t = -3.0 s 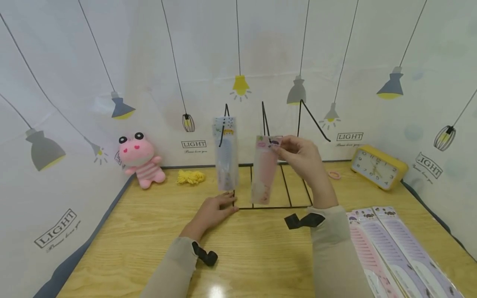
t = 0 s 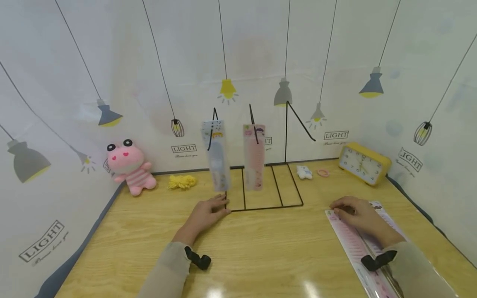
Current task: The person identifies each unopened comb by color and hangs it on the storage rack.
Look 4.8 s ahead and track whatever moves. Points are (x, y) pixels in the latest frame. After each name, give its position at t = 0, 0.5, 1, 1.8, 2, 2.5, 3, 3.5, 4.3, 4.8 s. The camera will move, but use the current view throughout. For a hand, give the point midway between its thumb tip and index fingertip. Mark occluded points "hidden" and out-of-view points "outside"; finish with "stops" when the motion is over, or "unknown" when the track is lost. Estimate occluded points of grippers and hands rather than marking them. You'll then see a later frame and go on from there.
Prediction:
pink packaged comb: (357, 252) (358, 251) (357, 252) (357, 246) (357, 240) (329, 197) (264, 181) (263, 180) (254, 167) (260, 161)
right hand: (328, 206) (330, 209) (331, 209) (334, 200) (339, 196) (325, 162) (266, 142) (264, 143) (259, 152) (261, 143)

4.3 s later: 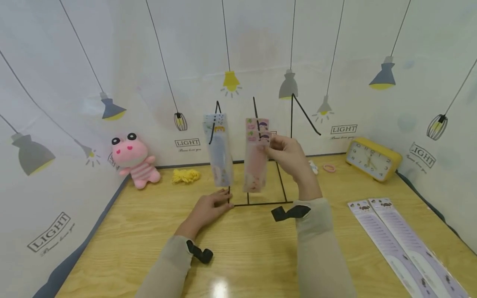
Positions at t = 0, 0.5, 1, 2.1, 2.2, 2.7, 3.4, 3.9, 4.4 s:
pink packaged comb: (257, 162) (263, 156) (262, 155) (257, 153) stops
right hand: (262, 147) (264, 138) (264, 136) (272, 134) (276, 136) (315, 174) (351, 198) stops

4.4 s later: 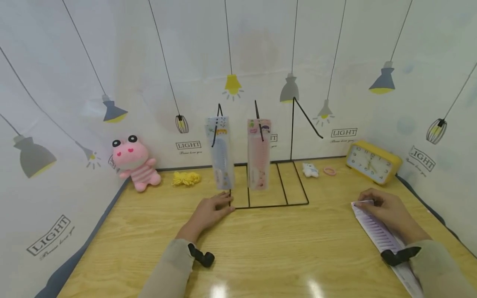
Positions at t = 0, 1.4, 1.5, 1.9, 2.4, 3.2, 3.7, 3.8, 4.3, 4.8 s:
purple packaged comb: (387, 247) (373, 235) (365, 229) (345, 194) (336, 183) (308, 166) (304, 164) (307, 161) (311, 162) (307, 156)
right hand: (351, 198) (349, 175) (345, 169) (331, 136) (326, 134) (318, 134) (311, 144) (312, 142) stops

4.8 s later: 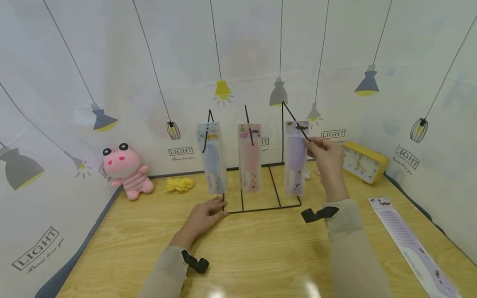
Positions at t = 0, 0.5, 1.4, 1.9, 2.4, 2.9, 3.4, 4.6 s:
right hand: (302, 140) (303, 141) (309, 139) (335, 160) (369, 193) (373, 198) (382, 200) unknown

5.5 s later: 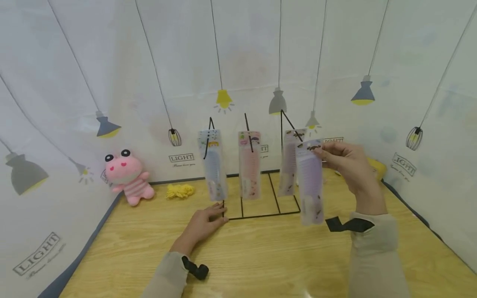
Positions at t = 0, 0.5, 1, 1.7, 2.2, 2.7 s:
purple packaged comb: (311, 182) (315, 183) (312, 182) (297, 175) (295, 169) (296, 169)
right hand: (314, 152) (312, 155) (311, 155) (303, 150) (303, 146) (303, 145)

